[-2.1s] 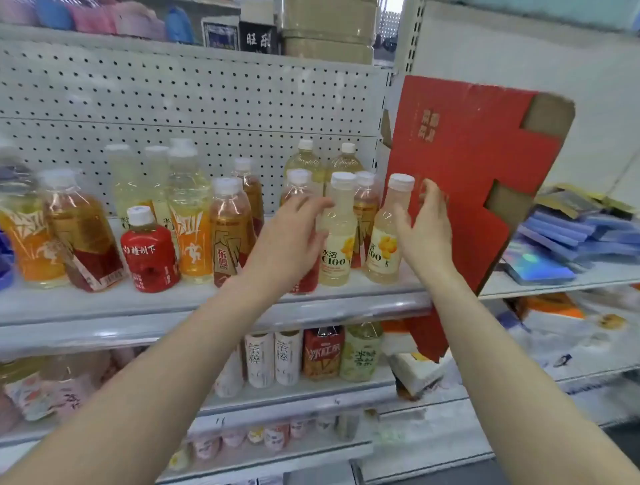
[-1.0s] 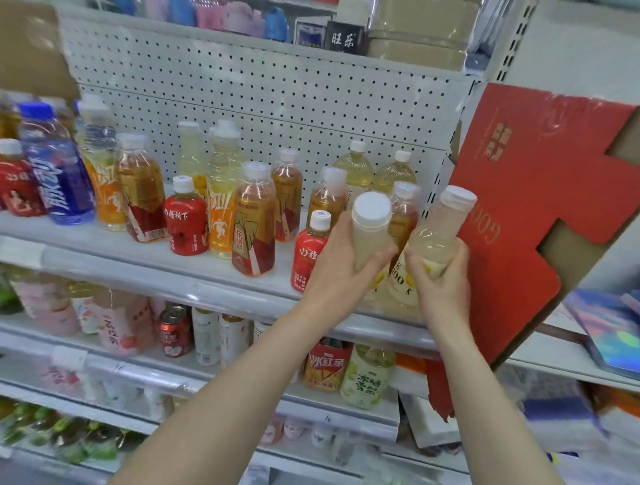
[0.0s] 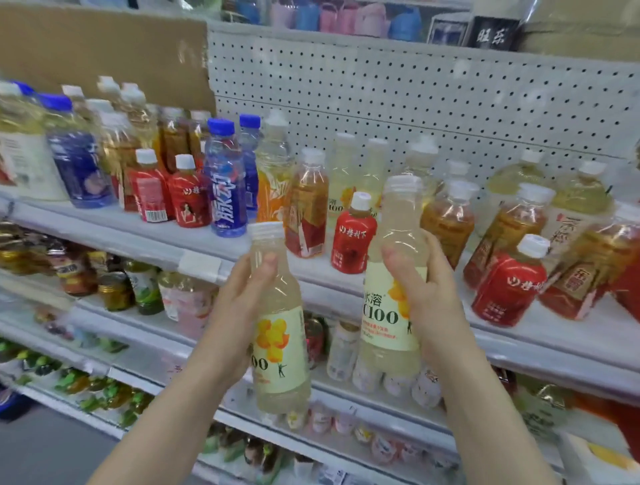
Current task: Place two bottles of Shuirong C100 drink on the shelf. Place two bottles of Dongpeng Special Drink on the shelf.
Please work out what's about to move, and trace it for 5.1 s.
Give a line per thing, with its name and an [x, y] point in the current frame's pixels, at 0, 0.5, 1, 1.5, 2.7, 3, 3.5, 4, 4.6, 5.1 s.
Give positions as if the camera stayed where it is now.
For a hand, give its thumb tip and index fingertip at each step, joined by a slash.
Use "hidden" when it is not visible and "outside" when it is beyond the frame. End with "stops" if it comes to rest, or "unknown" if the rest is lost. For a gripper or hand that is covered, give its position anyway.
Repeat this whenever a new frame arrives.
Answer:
pale yellow C100 bottle: [275, 325] [226, 194] [221, 201] [241, 208] [353, 196] [360, 184] stops
pale yellow C100 bottle: [395, 280] [347, 90] [332, 170] hidden hidden hidden [331, 170] stops
gold and red Dongpeng bottle: [595, 262] [595, 262] [595, 262] [595, 262] [595, 262] [595, 262] [595, 262] [595, 262] outside [635, 286]
small red ShanZhaShuXia bottle: [510, 283] [510, 283] [510, 283] [510, 283] [510, 283] [510, 283] [510, 283] [512, 281] [583, 285] [569, 271]
left hand: [272, 257]/[283, 244] [223, 133]/[240, 128] [227, 149]/[237, 142] [250, 153]/[272, 170] [300, 189]/[312, 155] [300, 191]/[313, 156] [336, 242]/[350, 210] [492, 309]/[501, 255] [560, 304]/[562, 259] [530, 268]/[493, 228]
right hand: [384, 249]/[392, 227] [332, 60]/[371, 57] [330, 166]/[335, 159] [248, 121]/[259, 138] [361, 156]/[369, 142] [361, 158]/[367, 129] [476, 307]/[502, 288] [571, 247]/[626, 235] outside [592, 276]/outside

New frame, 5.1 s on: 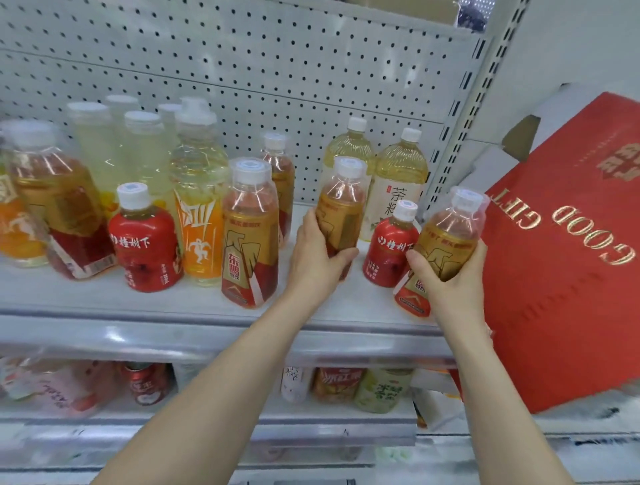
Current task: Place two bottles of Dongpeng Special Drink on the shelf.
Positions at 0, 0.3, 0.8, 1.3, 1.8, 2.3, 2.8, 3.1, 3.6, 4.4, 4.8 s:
gold and red Dongpeng bottle: [442, 255] [455, 245] [214, 306] outside outside outside outside outside outside outside outside
gold and red Dongpeng bottle: [340, 215] [347, 205] outside hidden hidden hidden hidden hidden outside hidden hidden
left hand: [359, 249]/[323, 208] [375, 240]/[342, 193] outside/[51, 297] outside outside outside outside outside outside outside outside
right hand: [407, 252]/[455, 225] [425, 233]/[466, 215] [178, 278]/[241, 248] outside outside outside outside outside outside outside outside

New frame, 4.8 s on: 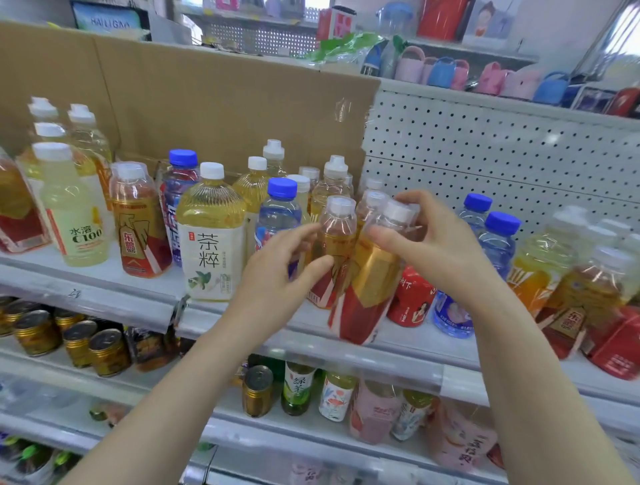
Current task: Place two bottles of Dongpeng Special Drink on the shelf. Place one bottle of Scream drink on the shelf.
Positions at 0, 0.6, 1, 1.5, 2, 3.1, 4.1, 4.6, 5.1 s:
gold and red Dongpeng bottle: [372, 275] [462, 285] [362, 269] [332, 251] [352, 219] [352, 219] [352, 219] hidden hidden
gold and red Dongpeng bottle: [333, 250] [335, 264] [261, 292] [263, 291] [269, 280] [348, 266] [343, 245] [325, 247] [307, 248]
orange Scream bottle: [330, 192] [330, 192] [330, 192] [330, 192] [321, 204] [504, 208] [470, 261] [159, 318] outside
left hand: [334, 259]/[322, 221] [351, 245]/[345, 193] [292, 270]/[263, 201] [287, 271]/[259, 201] [290, 265]/[265, 196] [370, 247]/[352, 189] [368, 266]/[361, 231] [264, 332]/[248, 287] outside
right hand: [370, 228]/[388, 199] [428, 240]/[447, 211] [342, 222]/[362, 192] [328, 217]/[361, 198] [333, 171]/[344, 172] [540, 121]/[531, 127] [430, 191]/[425, 186] [280, 197]/[261, 207] [94, 237]/[110, 212]

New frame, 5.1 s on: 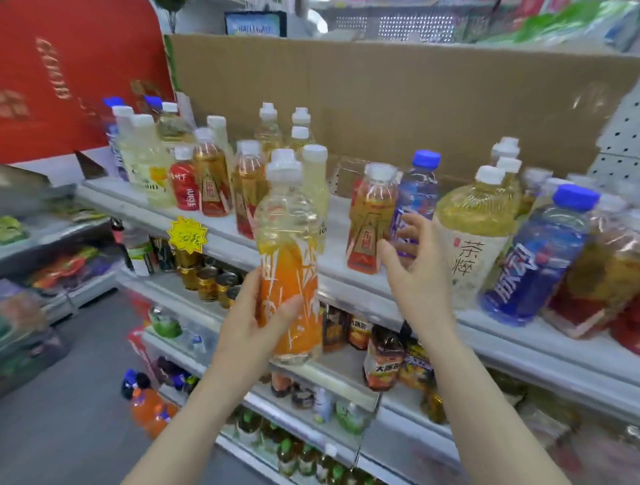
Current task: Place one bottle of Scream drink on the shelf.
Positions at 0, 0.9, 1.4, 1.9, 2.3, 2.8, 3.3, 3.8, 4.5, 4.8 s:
orange Scream bottle: [288, 262] [305, 240] [449, 277] [493, 275] [492, 284] [461, 292] [260, 275] [225, 96] [242, 154] [243, 156]
gold and red Dongpeng bottle: [371, 220] [408, 225] outside outside [633, 290] stops
left hand: [299, 301]/[288, 262] [306, 271]/[305, 243] [468, 316]/[444, 281] [513, 309]/[485, 275] [519, 323]/[473, 277] [485, 329]/[445, 286] [272, 306]/[260, 266] [182, 141]/[178, 113] [203, 154]/[202, 130] [202, 152]/[202, 128]
right hand: [379, 239]/[396, 216] [389, 205]/[458, 166] outside [631, 266]/outside [621, 265]/outside outside [243, 234]/[265, 208] [206, 27]/[250, 36] [240, 132]/[258, 121] [240, 130]/[265, 125]

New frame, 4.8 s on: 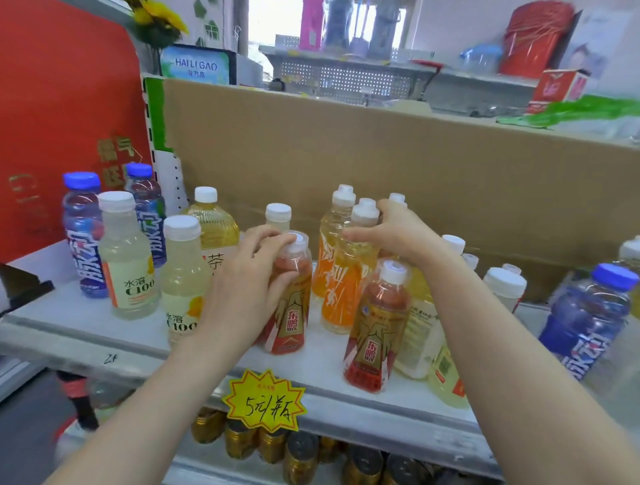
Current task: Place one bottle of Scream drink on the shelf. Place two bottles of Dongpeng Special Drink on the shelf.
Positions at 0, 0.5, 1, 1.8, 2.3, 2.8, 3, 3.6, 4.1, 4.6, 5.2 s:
orange Scream bottle: [349, 270] [354, 230] [354, 230] [354, 230] [354, 230] [354, 230] hidden hidden hidden hidden hidden
gold and red Dongpeng bottle: [377, 328] [374, 327] [313, 326] [212, 386] [362, 458] outside outside outside outside outside outside
gold and red Dongpeng bottle: [288, 296] [288, 296] [288, 296] [328, 307] outside outside outside outside outside outside outside
left hand: [292, 272]/[291, 237] [290, 278]/[291, 234] [332, 370]/[301, 304] [210, 429]/[214, 385] outside/[369, 463] outside outside outside outside outside outside
right hand: [340, 233]/[360, 220] [359, 289]/[383, 253] [314, 255]/[321, 238] [301, 322]/[335, 294] outside outside outside outside outside outside outside

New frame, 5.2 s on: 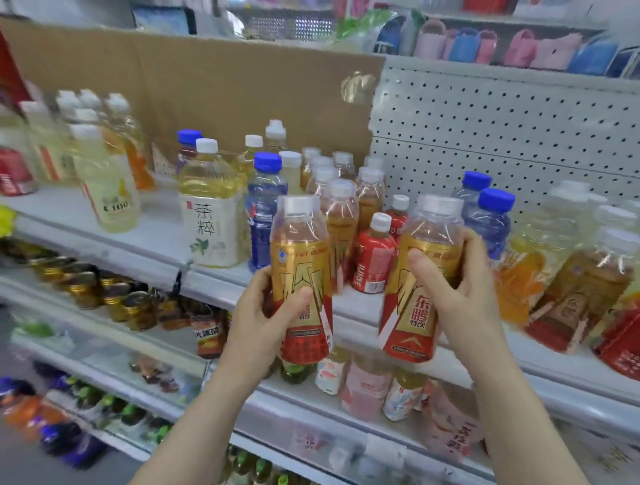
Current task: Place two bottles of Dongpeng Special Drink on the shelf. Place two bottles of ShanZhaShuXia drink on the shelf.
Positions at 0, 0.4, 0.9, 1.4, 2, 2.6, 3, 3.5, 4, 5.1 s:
gold and red Dongpeng bottle: [301, 282] [206, 260] [211, 254] [214, 261] [247, 263] [352, 253] [375, 242] [374, 235] stops
gold and red Dongpeng bottle: [421, 280] [346, 253] [292, 234] [308, 232] [313, 225] stops
small red ShanZhaShuXia bottle: [374, 256] [374, 256] [374, 256] [374, 256] [366, 254] [464, 292] [476, 297] [371, 283] [321, 281] [141, 297]
small red ShanZhaShuXia bottle: [415, 263] [415, 263] [415, 263] [415, 263] [415, 263] [415, 263] [415, 263] [415, 263] [405, 269] [243, 284]
left hand: [312, 295]/[300, 271] [197, 271]/[214, 247] [202, 264]/[219, 244] [209, 270]/[220, 247] [242, 276]/[253, 255] [362, 266]/[349, 242] [380, 258]/[353, 220] [394, 319]/[366, 276] [341, 310]/[318, 276] [136, 307]/[141, 287]
right hand: [411, 255]/[433, 230] [337, 233]/[381, 205] [286, 216]/[320, 190] [297, 218]/[336, 179] [371, 220]/[386, 208] [482, 244]/[489, 238] [500, 248]/[506, 243] [421, 225]/[410, 219] [410, 241]/[411, 223] [209, 281]/[252, 248]

